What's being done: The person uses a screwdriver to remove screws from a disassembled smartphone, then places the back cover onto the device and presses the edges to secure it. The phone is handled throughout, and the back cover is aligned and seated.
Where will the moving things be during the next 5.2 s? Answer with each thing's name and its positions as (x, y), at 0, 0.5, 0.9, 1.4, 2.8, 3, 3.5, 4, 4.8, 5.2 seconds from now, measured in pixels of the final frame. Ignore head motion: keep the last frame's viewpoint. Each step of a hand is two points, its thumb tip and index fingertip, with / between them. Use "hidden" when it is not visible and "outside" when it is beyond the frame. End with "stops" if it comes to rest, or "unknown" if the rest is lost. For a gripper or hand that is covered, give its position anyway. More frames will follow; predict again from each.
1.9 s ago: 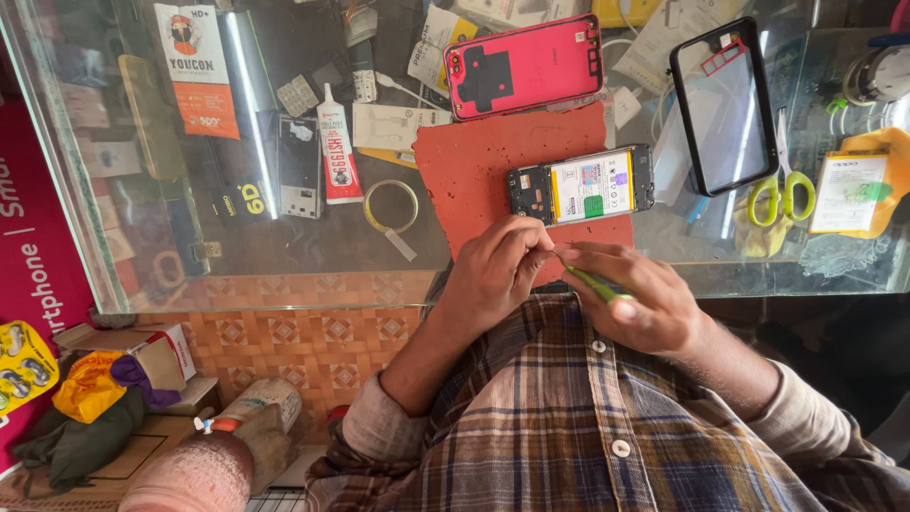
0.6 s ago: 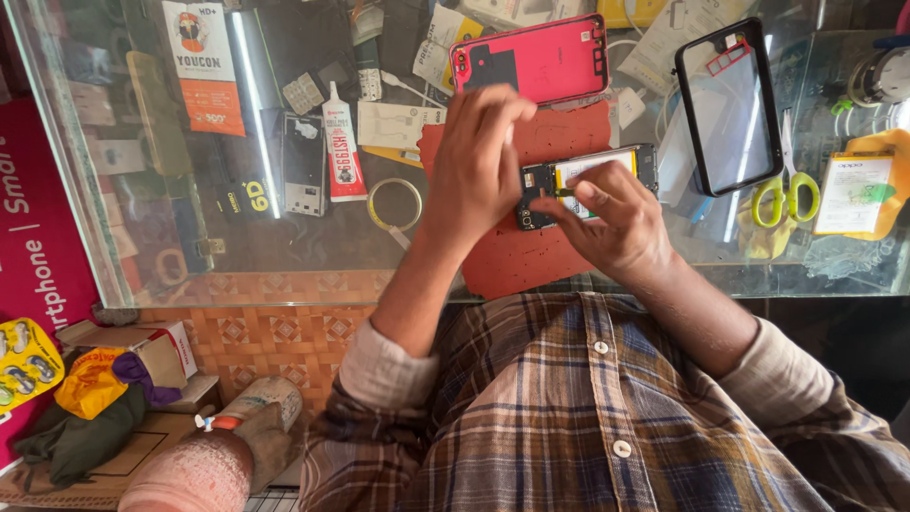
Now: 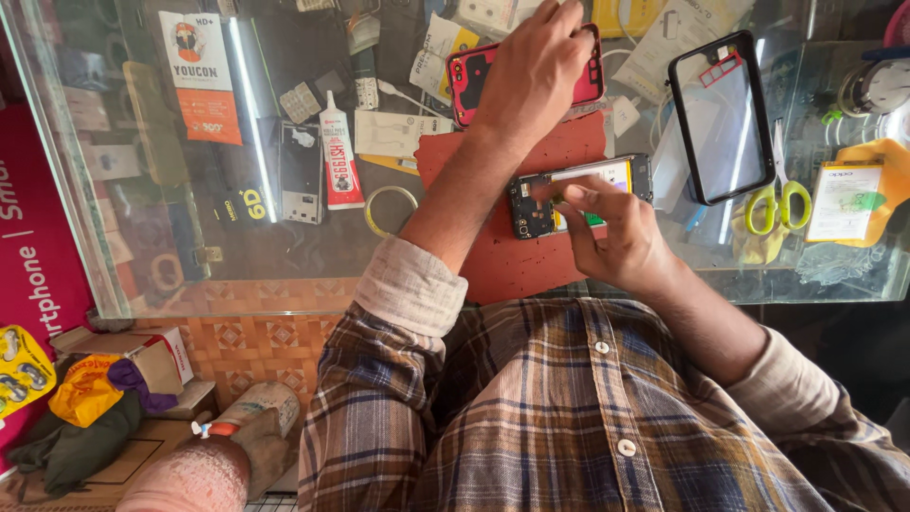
green precision screwdriver: (560, 198) (563, 194) (564, 193) (567, 199) (543, 234) (534, 218) (531, 217) (530, 213) hidden hidden
left hand: (586, 44)/(583, 39) (576, 26)/(581, 21) (533, 131)/(525, 122) (501, 229)/(475, 210) (520, 233)/(478, 219) (501, 228)/(476, 210) (520, 235)/(483, 207) (524, 231)/(482, 189) stops
right hand: (551, 210)/(578, 183) (548, 214)/(585, 187) (559, 200)/(584, 179) (553, 207)/(591, 189) (535, 243)/(567, 230) (533, 226)/(546, 212) (521, 232)/(548, 203) (514, 228)/(541, 198) (516, 230)/(520, 211) (527, 223)/(527, 206)

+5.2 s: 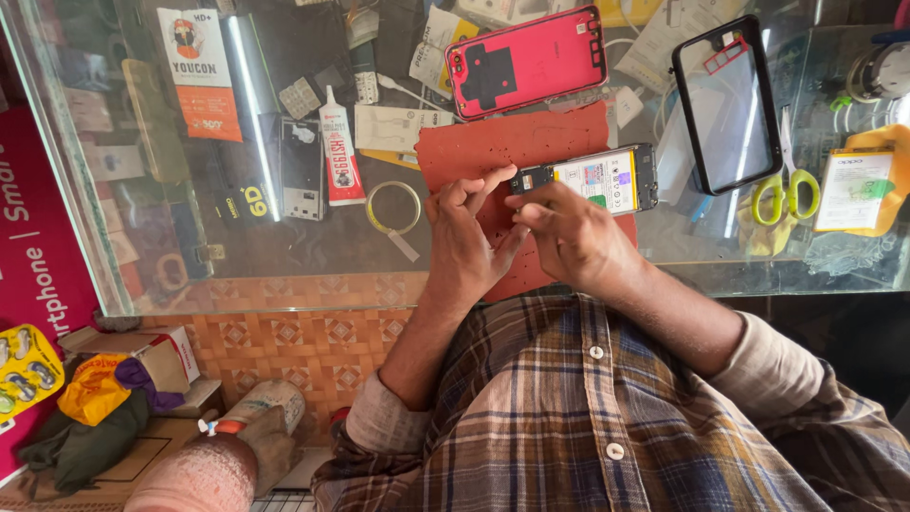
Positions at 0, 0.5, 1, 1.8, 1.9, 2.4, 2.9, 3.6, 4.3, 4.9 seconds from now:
green precision screwdriver: hidden (592, 198) (694, 202) (669, 214) (656, 223) (616, 257) (608, 259) (576, 148) (566, 165) hidden
left hand: (523, 223)/(482, 187) (508, 188)/(490, 152) (578, 23)/(577, 20) (523, 155)/(510, 147) (516, 198)/(495, 179) (554, 252)/(518, 240) (552, 255)/(518, 245) (526, 185)/(528, 122) (518, 185)/(524, 151) (551, 235)/(525, 186)
right hand: (529, 216)/(529, 198) (572, 206)/(641, 190) (660, 211)/(736, 201) (631, 225)/(722, 210) (621, 231)/(716, 213) (595, 255)/(671, 247) (584, 261)/(651, 256) (575, 158)/(604, 135) (554, 173)/(594, 151) (539, 179)/(568, 152)

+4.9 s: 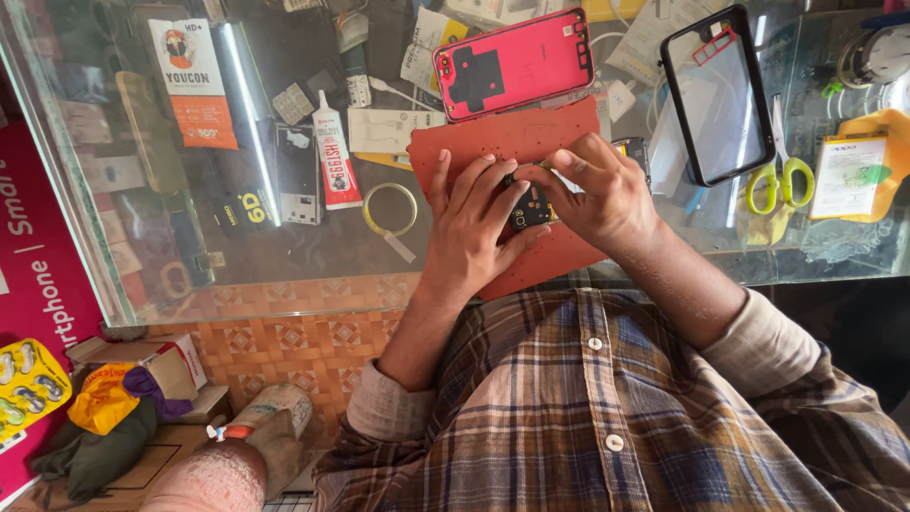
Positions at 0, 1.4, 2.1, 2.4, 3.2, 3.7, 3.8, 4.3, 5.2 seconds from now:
green precision screwdriver: hidden (845, 94) (813, 128) (652, 216) (621, 248) (699, 134) (696, 137) (661, 172) (604, 267)
round metal magnet holding screws: (877, 55) (877, 55) (812, 104) (626, 229) (607, 264) (691, 116) (684, 116) stops
left hand: (547, 231)/(520, 184) (538, 228)/(513, 188) (538, 229)/(515, 186) (544, 243)/(536, 215) (582, 280)/(579, 269) (508, 236)/(500, 247) (512, 244)/(508, 249) (508, 259)/(498, 257) (544, 273)/(504, 276)
right hand: (533, 176)/(559, 148) (814, 96)/(892, 52) (756, 123)/(836, 95) (638, 263)/(625, 200) (607, 304)/(591, 246) (656, 145)/(715, 104) (658, 146)/(721, 97) (650, 194)/(638, 178) (588, 275)/(612, 260)

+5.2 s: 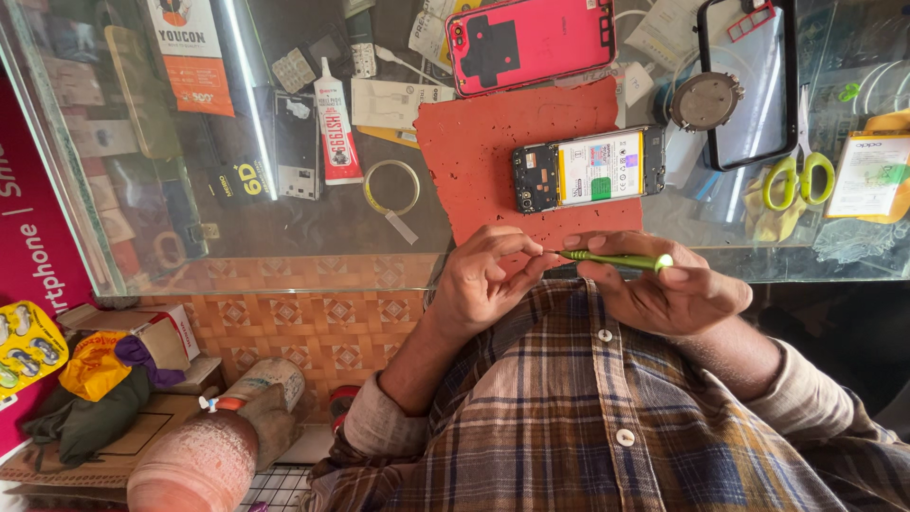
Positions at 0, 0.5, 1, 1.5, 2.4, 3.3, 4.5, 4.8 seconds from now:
green precision screwdriver: (611, 259) (602, 261) (601, 246) (607, 242) (599, 248) (566, 193) (539, 149) (542, 148)
left hand: (548, 262)/(508, 263) (551, 262)/(497, 272) (536, 240)/(494, 264) (542, 247)/(485, 271) (539, 245)/(486, 268) (530, 192)/(502, 197) (547, 220)/(503, 144) (549, 214)/(490, 151)
right hand: (595, 266)/(620, 252) (587, 269)/(633, 264) (572, 249)/(641, 254) (578, 255)/(658, 237) (576, 260)/(639, 248) (548, 199)/(581, 193) (526, 164)/(552, 139) (523, 171)/(547, 149)

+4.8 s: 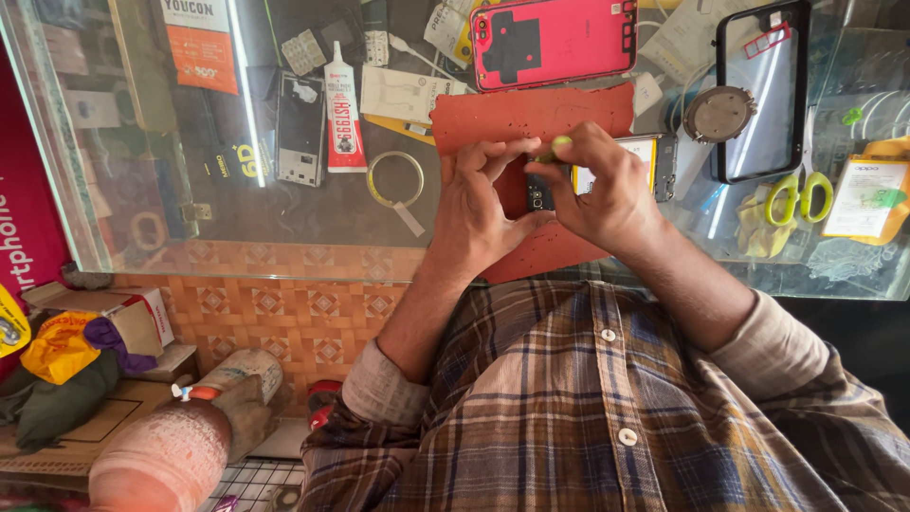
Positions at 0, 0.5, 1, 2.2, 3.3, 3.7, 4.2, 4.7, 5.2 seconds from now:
green precision screwdriver: (555, 149) (550, 162) (795, 103) (684, 216) (680, 215) (659, 219) (642, 210) (757, 120) (623, 244)
round metal magnet holding screws: (718, 114) (718, 114) (718, 114) (649, 243) (643, 240) (639, 243) (633, 229) (738, 141) (749, 134)
left hand: (554, 217)/(502, 149) (547, 214)/(500, 155) (557, 223)/(497, 154) (612, 277)/(612, 241) (614, 261)/(610, 218) (617, 238)/(628, 221) (593, 215)/(588, 208) (505, 208)/(498, 198) (537, 246)/(495, 227)
right hand: (533, 171)/(561, 151) (547, 177)/(546, 170) (729, 119)/(813, 68) (648, 287)/(647, 202) (619, 264)/(650, 192) (613, 266)/(643, 193) (624, 245)/(656, 190) (700, 163)/(771, 106) (616, 245)/(678, 227)

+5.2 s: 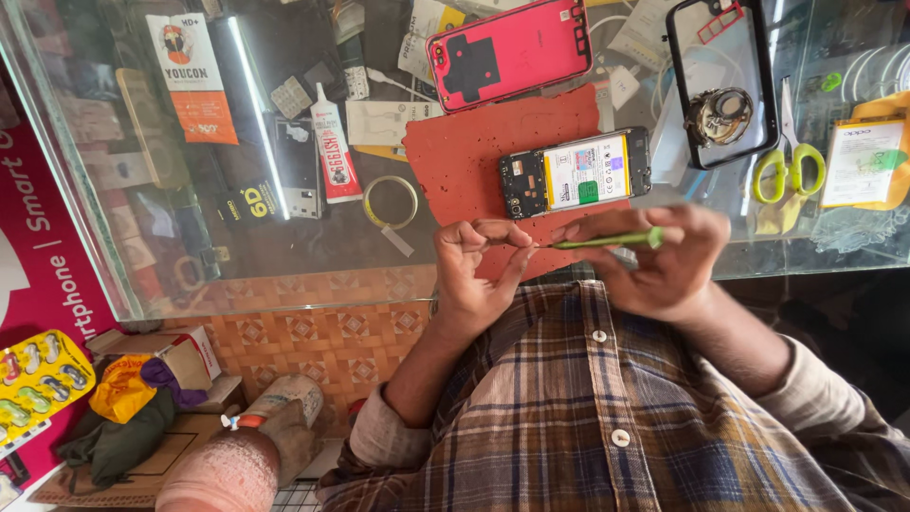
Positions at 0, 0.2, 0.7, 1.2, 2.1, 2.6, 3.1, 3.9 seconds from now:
green precision screwdriver: (607, 240) (591, 255) (569, 282) (561, 301) (559, 225) (543, 200) (548, 216) (529, 220)
left hand: (530, 251)/(483, 237) (533, 256)/(485, 245) (521, 260)/(478, 250) (521, 262)/(476, 253) (524, 216)/(481, 211) (498, 213)/(484, 186) (501, 221)/(487, 202) (496, 226)/(480, 207)
right hand: (602, 241)/(656, 218) (578, 259)/(642, 254) (550, 283)/(579, 284) (550, 301)/(576, 307) (555, 219)/(570, 218) (543, 205)/(551, 199) (550, 214)/(556, 213) (543, 219)/(535, 217)

